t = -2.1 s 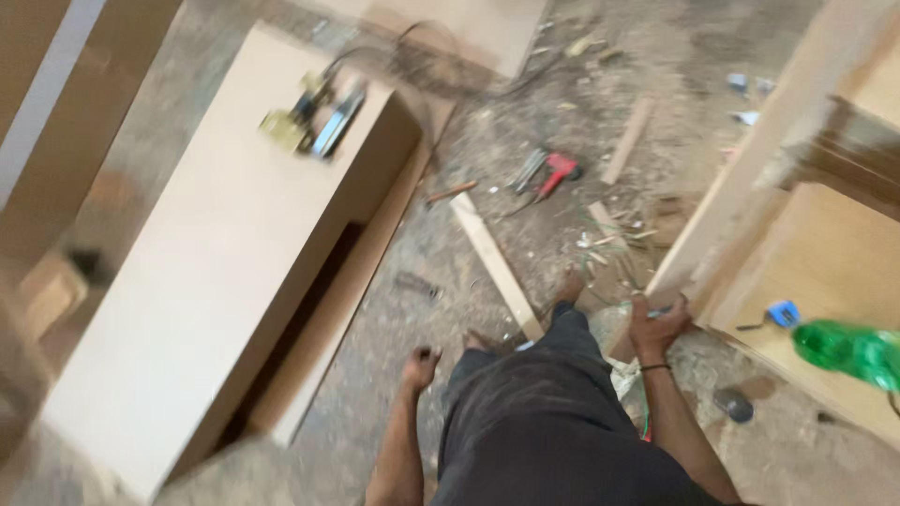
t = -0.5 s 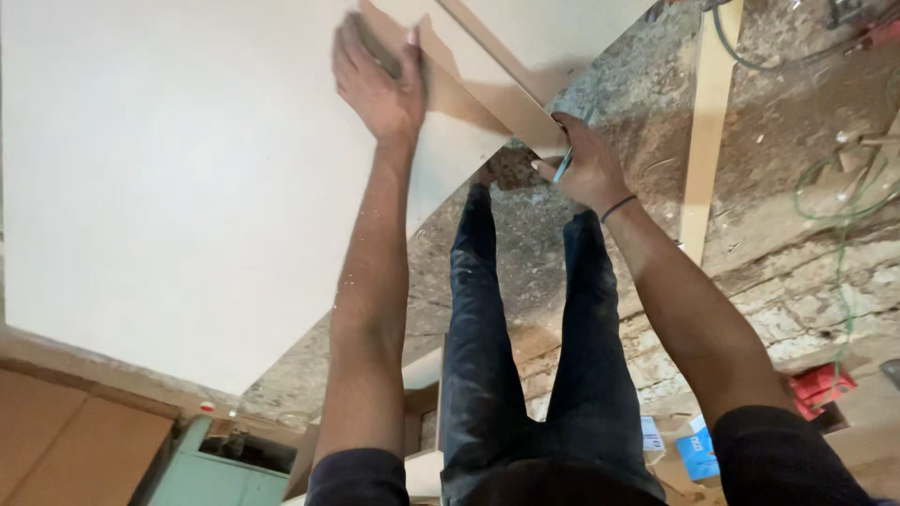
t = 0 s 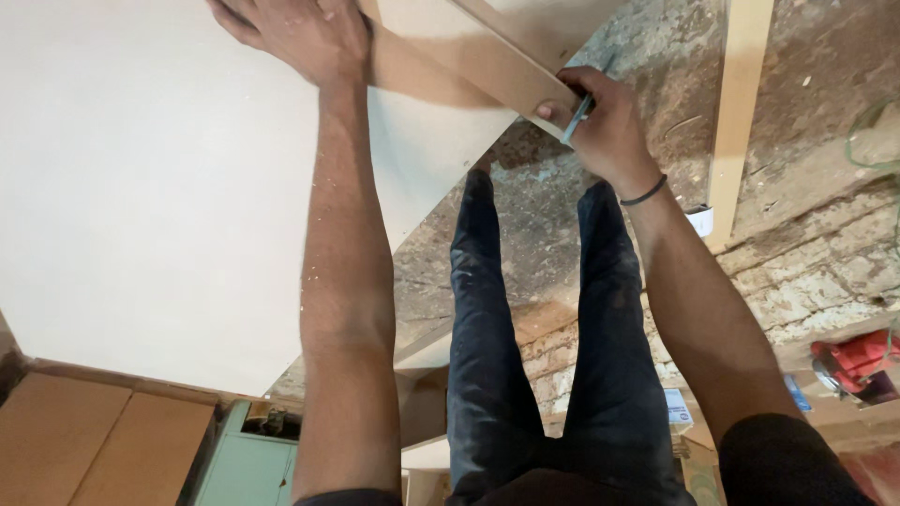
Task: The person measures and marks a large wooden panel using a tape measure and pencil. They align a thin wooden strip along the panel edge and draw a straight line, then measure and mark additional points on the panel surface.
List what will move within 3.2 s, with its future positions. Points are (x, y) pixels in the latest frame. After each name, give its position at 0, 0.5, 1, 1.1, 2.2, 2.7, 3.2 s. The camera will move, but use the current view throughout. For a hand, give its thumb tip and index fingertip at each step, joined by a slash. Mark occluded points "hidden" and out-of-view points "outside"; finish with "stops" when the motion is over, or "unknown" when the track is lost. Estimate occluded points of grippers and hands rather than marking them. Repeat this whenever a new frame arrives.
long thin wooden strip: (485, 59) (473, 60) (448, 44) (437, 33) outside stops

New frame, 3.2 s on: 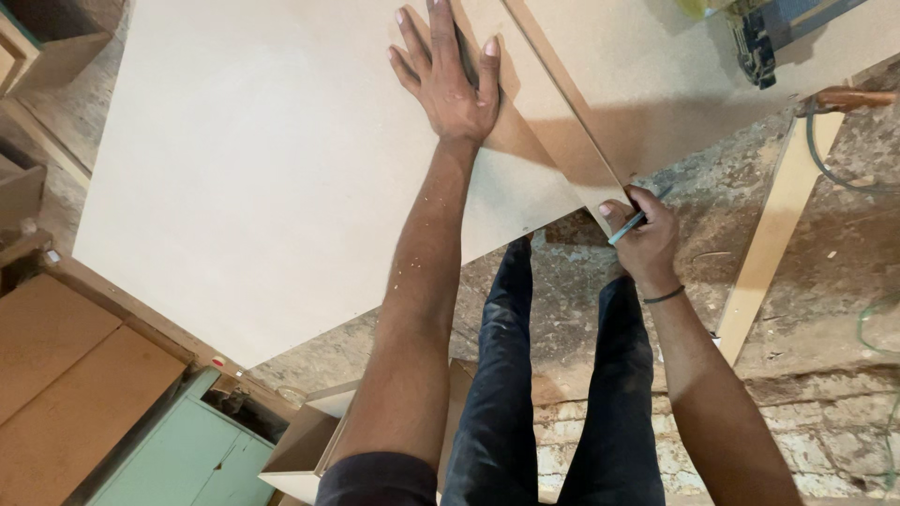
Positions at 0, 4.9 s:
green pencil: (634, 221) (673, 231)
right hand: (604, 205)/(617, 189) (649, 223)/(648, 211)

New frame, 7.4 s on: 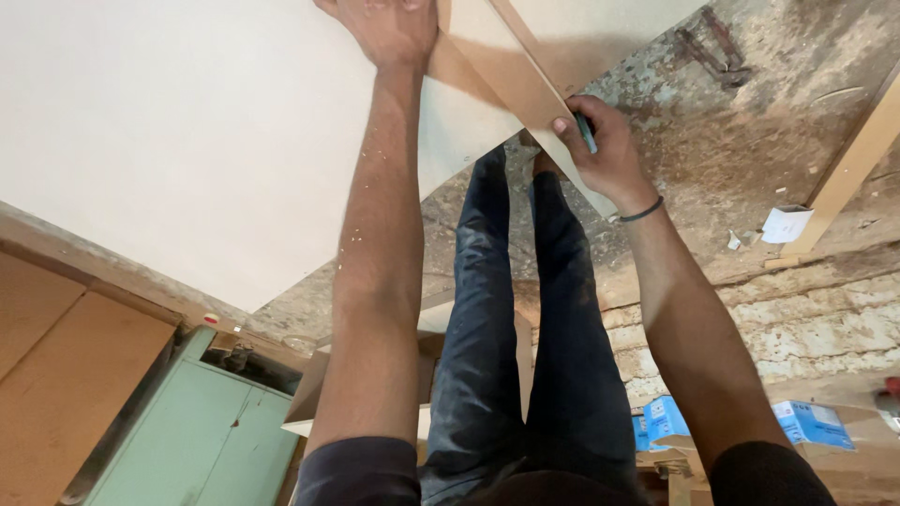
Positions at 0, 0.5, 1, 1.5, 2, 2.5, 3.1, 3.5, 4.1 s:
long thin wooden strip: (527, 91) (523, 90) (517, 81) (509, 76) (481, 37) (478, 26) (482, 31) (488, 34) (504, 62)
right hand: (555, 119)/(558, 111) (556, 121)/(560, 123) (553, 120)/(555, 117) (551, 120)/(554, 117) (545, 104)/(550, 95) (538, 105)/(544, 90) (541, 106)/(548, 92) (543, 107)/(549, 94) (552, 115)/(564, 101)

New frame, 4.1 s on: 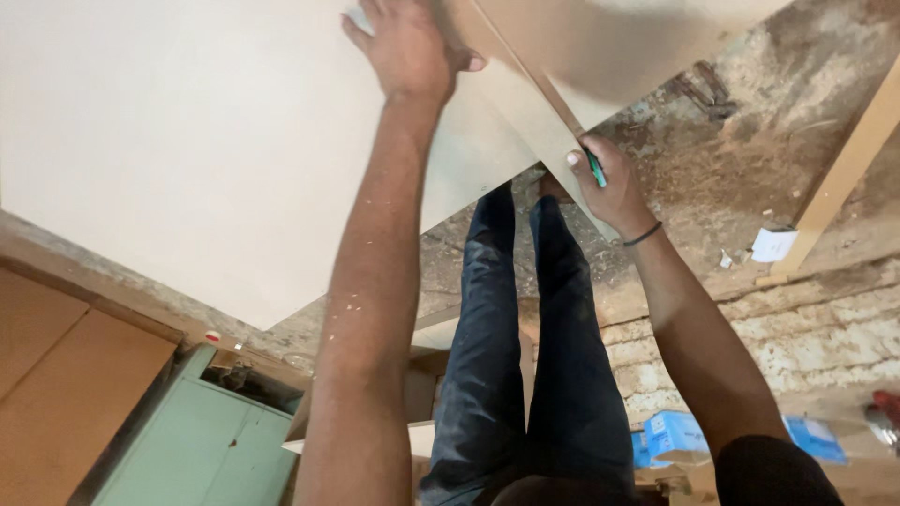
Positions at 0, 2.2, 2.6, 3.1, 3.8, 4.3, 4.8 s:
long thin wooden strip: (523, 105) (499, 60) (518, 101) (484, 115) (437, 134) (336, 195) (376, 202)
green pencil: (595, 167) outside (615, 163) (599, 165) (521, 241) (416, 271) (443, 253)
left hand: (475, 55)/outside (446, 30)/outside (475, 66)/outside unknown
right hand: (567, 153)/(577, 139) outside (593, 154)/(598, 148) (581, 155)/(588, 157) (494, 217)/(508, 214) (390, 254)/(402, 243) (416, 241)/(427, 238)

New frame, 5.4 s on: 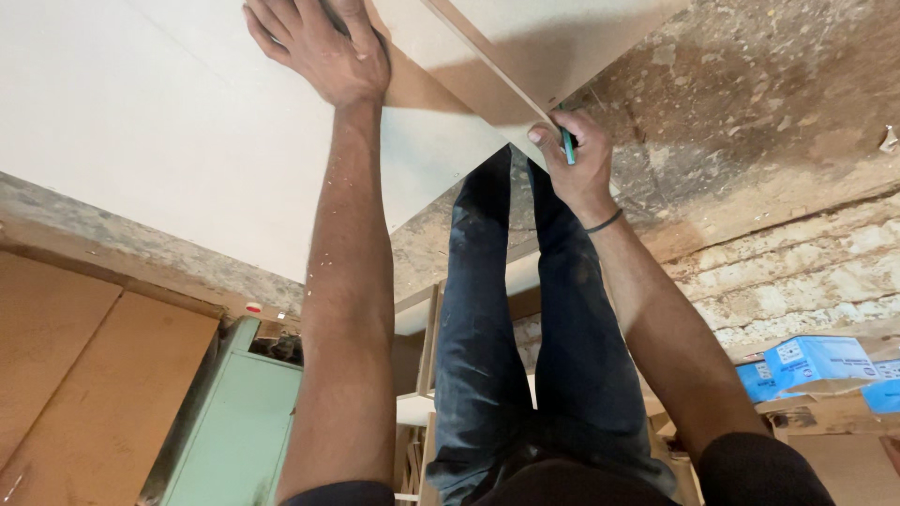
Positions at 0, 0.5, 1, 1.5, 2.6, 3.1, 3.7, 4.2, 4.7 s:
long thin wooden strip: (471, 73) (453, 49) (433, 32) (437, 35) (462, 60) (451, 44) (454, 61) (464, 73) (474, 85)
green pencil: (567, 143) (562, 142) (558, 142) (558, 141) outside (523, 70) (588, 171) (482, 57) (564, 148)
left hand: outside outside outside outside outside outside (375, 3)/outside unknown
right hand: (529, 128)/(541, 115) (529, 120)/(538, 110) (521, 118)/(534, 106) (522, 118)/(536, 105) outside unknown

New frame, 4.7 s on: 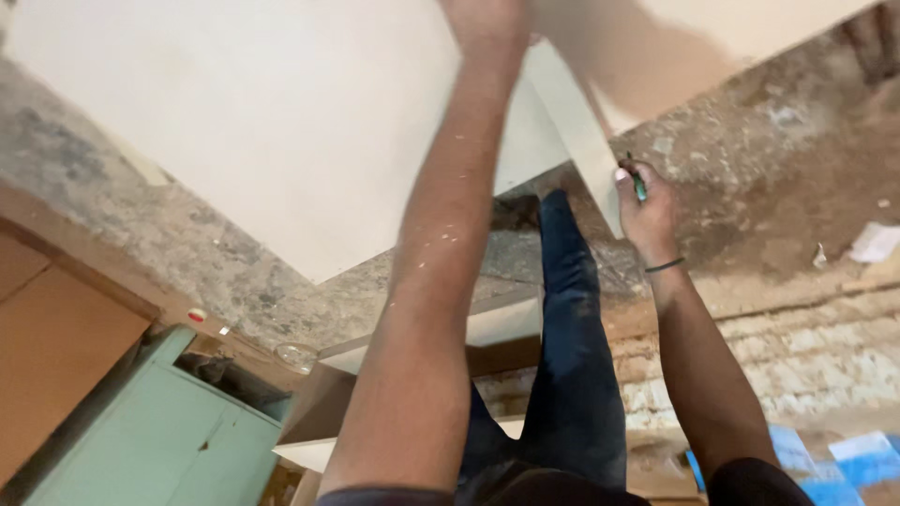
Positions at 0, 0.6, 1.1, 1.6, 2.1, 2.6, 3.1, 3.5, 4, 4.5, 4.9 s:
long thin wooden strip: (574, 112) (376, 163) (378, 174) (385, 181) (389, 180) (388, 167) (381, 158) (378, 155) (381, 164) stops
green pencil: (636, 181) (460, 255) (453, 253) (457, 251) stops
left hand: outside (380, 165)/(296, 95) (352, 155)/(272, 92) (356, 146)/(272, 94) (361, 151)/(277, 94) (374, 149)/(291, 88) (371, 148)/(291, 89) (370, 148)/(288, 89) (363, 148)/(288, 85) stops
right hand: (618, 165)/(621, 157) (441, 236)/(451, 234) (433, 242)/(441, 236) (435, 239)/(442, 238) (442, 240)/(450, 239) (447, 235)/(455, 233) (442, 233)/(451, 231) (443, 234)/(451, 231) (444, 240)/(453, 236) stops

